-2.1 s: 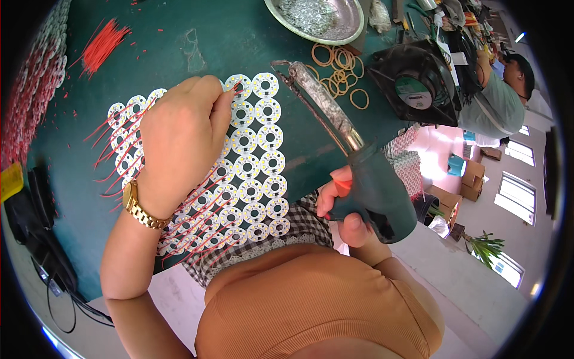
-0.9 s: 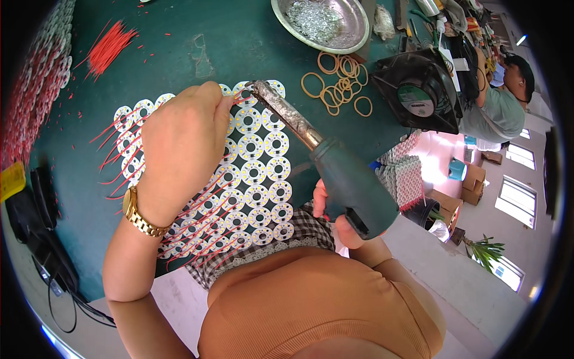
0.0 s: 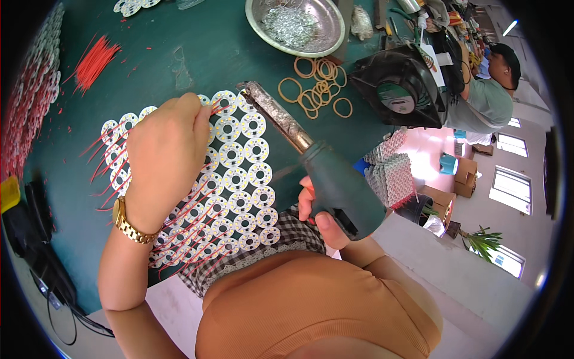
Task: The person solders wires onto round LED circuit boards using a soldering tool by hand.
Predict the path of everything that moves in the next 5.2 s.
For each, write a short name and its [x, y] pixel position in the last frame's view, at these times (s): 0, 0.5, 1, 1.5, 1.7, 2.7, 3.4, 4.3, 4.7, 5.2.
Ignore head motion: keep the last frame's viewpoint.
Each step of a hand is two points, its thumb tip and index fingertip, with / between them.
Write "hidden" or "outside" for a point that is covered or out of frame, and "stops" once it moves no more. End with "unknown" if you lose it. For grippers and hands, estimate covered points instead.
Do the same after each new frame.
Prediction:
green soldering gun: [321, 163] [333, 194] [317, 175] [307, 186] [302, 191] [297, 195] [300, 204] [294, 196] stops
panel of round white LED boards: [193, 178] [176, 173] [175, 173] [183, 187] stops
few short red wires: [215, 108] [185, 107] [193, 132] [193, 141] [204, 141] [202, 140] [203, 138] [195, 142] stops
left hand: [207, 110]/[192, 121] [174, 108]/[155, 126] [181, 139]/[174, 137] [185, 142]/[180, 148] [196, 143]/[185, 154] [201, 143]/[189, 153] [199, 141]/[187, 153] [190, 149]/[177, 158] unknown
right hand: [314, 222]/[300, 186] [328, 244]/[312, 195] [306, 223]/[297, 183] [302, 208]/[288, 194] [296, 226]/[291, 202] [286, 234]/[285, 210] [282, 231]/[284, 204] [283, 231]/[286, 221] [281, 233]/[281, 201] [279, 233]/[282, 205]

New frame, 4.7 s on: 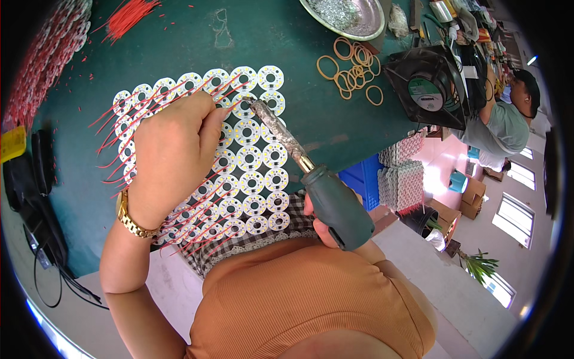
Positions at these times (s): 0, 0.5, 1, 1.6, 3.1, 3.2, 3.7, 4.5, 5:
green soldering gun: [320, 182] [316, 184] [340, 182] [344, 188] [343, 189] [336, 196] [325, 200] [319, 201] [318, 200]
few short red wires: [230, 107] [231, 108] [231, 106] [248, 112] [237, 105] [232, 104] [237, 122] stops
right hand: [299, 219]/[305, 186] [298, 219]/[303, 191] [310, 212]/[315, 183] [325, 221]/[330, 180] [316, 205]/[318, 191] [319, 204]/[318, 200] [308, 227]/[314, 195] [301, 223]/[307, 198] [303, 218]/[309, 200]

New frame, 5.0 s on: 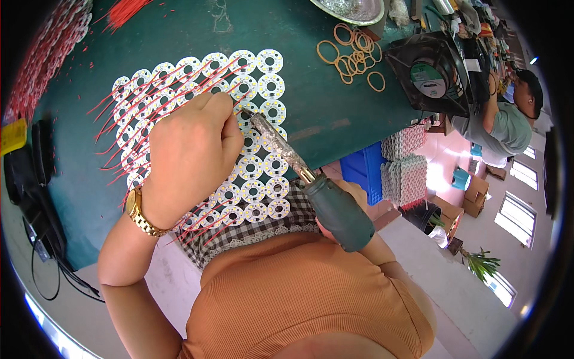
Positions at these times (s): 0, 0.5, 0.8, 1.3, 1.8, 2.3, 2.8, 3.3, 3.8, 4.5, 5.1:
green soldering gun: [322, 191] [339, 180] [360, 153] [345, 140] [342, 142] [338, 150] [338, 152] [336, 161] [366, 113] [357, 102] [411, 100]
panel of round white LED boards: [204, 144] [200, 139] [199, 141] [196, 101] stops
small bunch of red wires: hidden hidden hidden hidden hidden outside [244, 90] [232, 88] [275, 147] [283, 179] [260, 126]
left hand: [225, 119]/[222, 121] [227, 127]/[225, 113] [265, 138]/[247, 77] [117, 2]/outside [130, 2]/[128, 2] outside [232, 91]/[223, 97] [221, 86]/[212, 98] [257, 148]/[251, 151] [274, 185]/[267, 176] [247, 142]/[240, 135]
right hand: [305, 210]/[312, 191] [317, 175]/[318, 178] [335, 180]/[334, 172] [327, 181]/[329, 145] [326, 179]/[328, 145] [322, 178]/[324, 151] [314, 183]/[319, 153] [318, 192]/[319, 150] [315, 175]/[326, 123] [306, 163]/[317, 121] [330, 126]/[357, 82]

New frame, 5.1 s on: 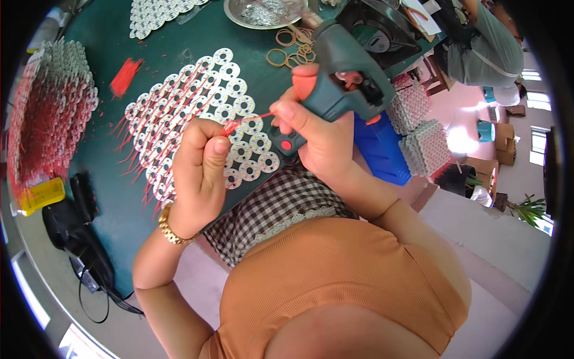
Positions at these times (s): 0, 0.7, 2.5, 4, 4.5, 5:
green soldering gun: [339, 63] [334, 100] [316, 141] [310, 151] [316, 155] [319, 158]
small bunch of red wires: [231, 127] [209, 106] [221, 105] [208, 113] [217, 116] [216, 116]
left hand: [221, 138]/[223, 139] [203, 111]/[206, 121] [215, 106]/[206, 120] [198, 117]/[194, 125] [213, 121]/[206, 132] [212, 121]/[205, 131]
right hand: [280, 110]/[293, 72] [305, 159]/[303, 119] [308, 174]/[311, 164] [300, 172]/[296, 154] [308, 187]/[306, 161] [313, 179]/[311, 173]

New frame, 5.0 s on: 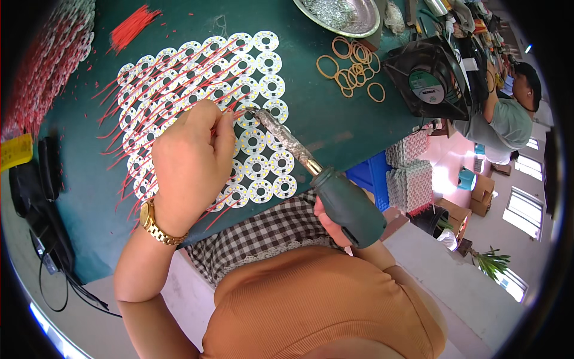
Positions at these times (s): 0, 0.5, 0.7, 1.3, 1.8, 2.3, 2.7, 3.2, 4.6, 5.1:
green soldering gun: [329, 186] [324, 193] [348, 184] [334, 196] [324, 195] [321, 197] [332, 195] [327, 192] [366, 178] [348, 179]
small bunch of red wires: [236, 112] [234, 112] [235, 112] [239, 115] [240, 115] [242, 116] [243, 115] [243, 115] [243, 115] [195, 139]
left hand: [229, 117]/[217, 127] [228, 116]/[215, 127] [231, 118]/[217, 129] [238, 124]/[223, 135] [238, 124]/[224, 135] [241, 123]/[228, 131] [240, 122]/[226, 133] [241, 122]/[227, 133] [243, 123]/[227, 134] [180, 135]/[172, 132]
right hand: [318, 206]/[318, 200] [311, 209]/[318, 189] [322, 206]/[324, 197] [321, 213]/[322, 205] [309, 223]/[318, 194] [311, 216]/[320, 200] [312, 215]/[323, 191] [310, 220]/[319, 190] [332, 211]/[336, 181] [328, 202]/[332, 186]

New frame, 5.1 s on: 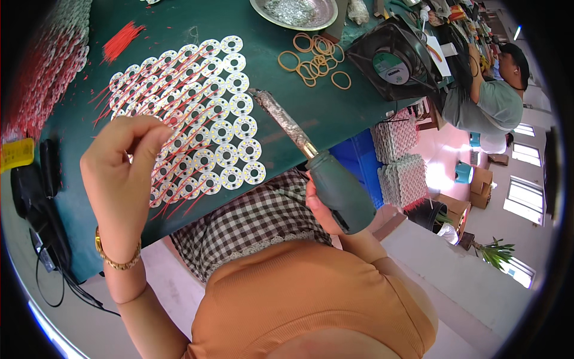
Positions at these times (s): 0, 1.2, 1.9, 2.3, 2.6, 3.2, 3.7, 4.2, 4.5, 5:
green soldering gun: [324, 169] [303, 191] [313, 195] [326, 193] [322, 195] [315, 197] [311, 199] [330, 200] [323, 203] [316, 206]
small bunch of red wires: [170, 133] [209, 139] [209, 138] [189, 153] [219, 154] [219, 149] [219, 152] [210, 170] [215, 150] [217, 151]
left hand: [158, 130]/[152, 128] [201, 138]/[196, 146] [205, 138]/[198, 146] [171, 152]/[171, 161] [209, 152]/[202, 157] [213, 152]/[204, 158] [213, 151]/[204, 158] [197, 170]/[189, 181] [211, 157]/[204, 165] [214, 154]/[206, 164]
right hand: [306, 193]/[308, 177] [293, 223]/[295, 190] [297, 218]/[302, 193] [311, 213]/[312, 207] [302, 224]/[304, 199] [311, 221]/[310, 201] [303, 219]/[305, 199] [305, 222]/[308, 211] [304, 226]/[306, 216] [301, 226]/[303, 207]

